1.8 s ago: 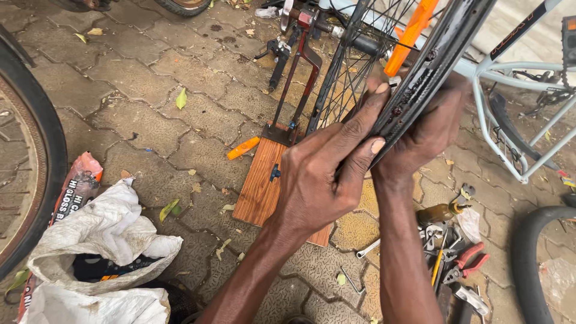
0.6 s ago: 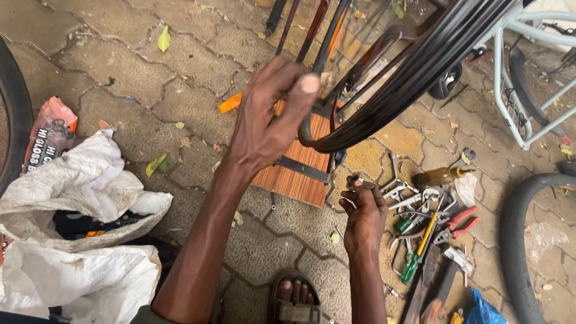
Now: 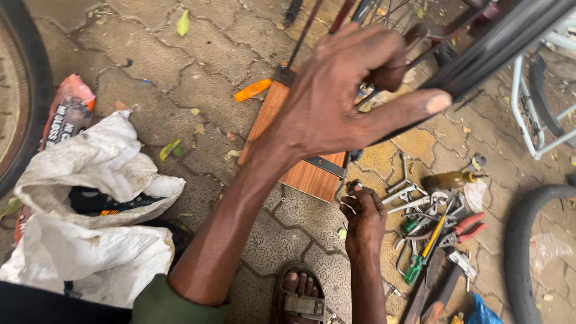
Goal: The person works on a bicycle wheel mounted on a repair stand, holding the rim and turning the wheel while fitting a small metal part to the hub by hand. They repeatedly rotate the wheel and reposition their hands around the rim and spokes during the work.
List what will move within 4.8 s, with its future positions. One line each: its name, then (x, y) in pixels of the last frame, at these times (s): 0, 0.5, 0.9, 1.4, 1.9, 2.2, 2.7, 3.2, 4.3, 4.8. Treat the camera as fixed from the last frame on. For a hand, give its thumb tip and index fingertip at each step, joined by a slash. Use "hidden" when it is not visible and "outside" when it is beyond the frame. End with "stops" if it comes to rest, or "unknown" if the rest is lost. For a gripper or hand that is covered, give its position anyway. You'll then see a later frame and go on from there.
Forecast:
black spoked bicycle wheel: (459, 63) (446, 54) (446, 52) (430, 64) (434, 76) (449, 54) (453, 58) (447, 59) (410, 81) (384, 79)
left hand: (438, 111)/(381, 97) (463, 108)/(397, 88) (460, 107)/(398, 92) (411, 125)/(346, 123) (483, 55)/(399, 76) (482, 96)/(409, 89) (466, 82)/(444, 75) (421, 116)/(379, 105) (367, 107)/(352, 110) (329, 92)/(333, 113)
right hand: (359, 190)/(357, 190) (361, 192)/(359, 191) (361, 193)/(358, 192) (357, 196)/(356, 196) (356, 195)/(354, 196) (357, 197)/(354, 198) (355, 197)/(353, 197) (353, 200)/(351, 200) (416, 207)/(424, 203) unknown

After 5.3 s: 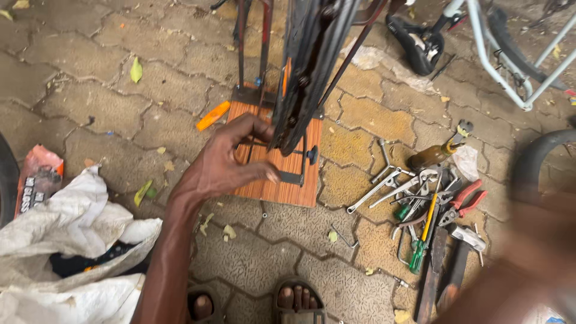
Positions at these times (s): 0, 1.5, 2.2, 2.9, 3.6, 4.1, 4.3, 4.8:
black spoked bicycle wheel: (308, 67) (345, 8) (353, 1) (348, 3) (345, 0) outside outside outside
left hand: (284, 170)/(273, 139) (302, 116)/(290, 125) (316, 94)/(304, 84) (312, 111)/(311, 94) (320, 87)/(318, 83) (339, 60)/(327, 29) (331, 77)/(300, 20) (317, 96)/(311, 95)
right hand: (533, 169)/outside (334, 13)/outside outside (349, 6)/outside outside outside (370, 0)/outside outside

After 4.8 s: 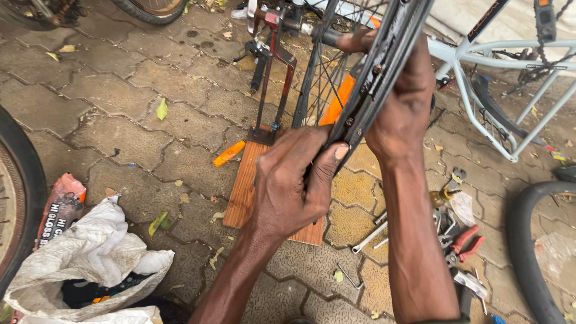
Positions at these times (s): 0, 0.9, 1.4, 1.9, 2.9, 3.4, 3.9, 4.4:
black spoked bicycle wheel: (369, 72) (373, 73) (367, 75) (366, 77) (369, 77) (366, 78) (358, 102) (355, 123)
small round metal spoke wrench: hidden hidden hidden hidden hidden hidden (394, 134) (362, 189)
left hand: (337, 146)/(331, 145) (353, 142)/(327, 104) (337, 150)/(335, 139) (338, 148)/(338, 139) (341, 142)/(336, 141) (341, 144)/(335, 146) (285, 155)/(283, 171) (263, 141)/(278, 147)
right hand: (363, 59)/(371, 40) (387, 77)/(426, 48) (398, 59)/(375, 45) (391, 58)/(384, 52) (353, 25)/(394, 61) (362, 75)/(387, 72) (378, 144)/(394, 145) (358, 195)/(360, 193)

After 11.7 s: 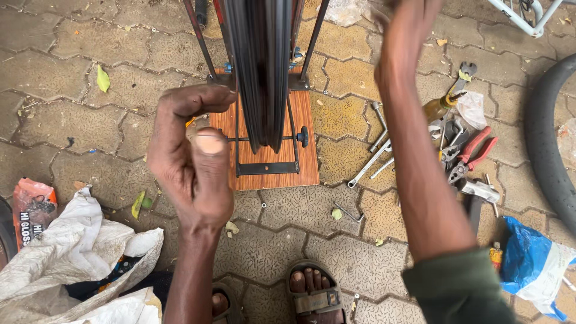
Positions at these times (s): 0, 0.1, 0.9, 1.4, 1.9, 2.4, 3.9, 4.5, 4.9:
black spoked bicycle wheel: hidden (260, 66) (258, 66) (259, 67) (257, 64) (243, 62) (265, 4) outside outside
small round metal spoke wrench: hidden hidden (357, 149) (349, 152) (348, 151) (345, 154) (303, 55) (289, 17) outside
left hand: (210, 135)/(217, 108) (225, 134)/(218, 109) (262, 121)/(236, 118) (261, 136)/(256, 134) (249, 130)/(235, 121) (258, 135)/(244, 137) (265, 110)/(250, 79) outside outside

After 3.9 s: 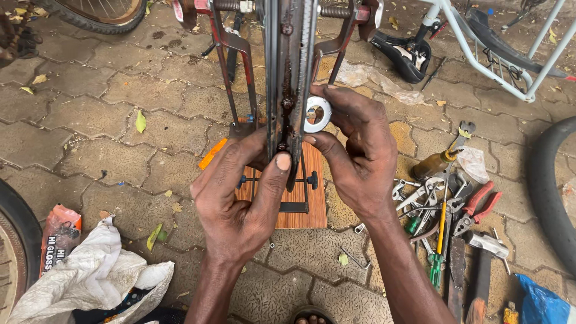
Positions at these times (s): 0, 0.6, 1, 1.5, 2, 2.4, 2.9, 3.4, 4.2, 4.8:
black spoked bicycle wheel: (288, 76) (316, 73) (314, 62) (307, 50) (312, 60) (312, 76) (305, 53) (317, 25) (313, 38) (309, 38)
small round metal spoke wrench: (316, 114) (306, 87) (298, 65) (286, 31) (286, 39) (284, 33) (281, 28) (283, 33) (287, 42) (281, 46)
left hand: (282, 158)/(271, 132) (297, 38)/outside (296, 47)/(272, 7) (257, 30)/(299, 21) outside/(298, 24) (283, 3)/(315, 34) (295, 152)/(291, 126) (313, 51)/outside (308, 57)/(268, 3) (303, 52)/(277, 19)
right hand: (309, 138)/(329, 97) (310, 33)/(312, 5) (288, 40)/outside (307, 50)/(312, 9) (267, 53)/(313, 29) (316, 52)/(308, 14) (292, 32)/(300, 11) (320, 38)/(334, 2) (311, 53)/(312, 33) (305, 39)/(298, 20)

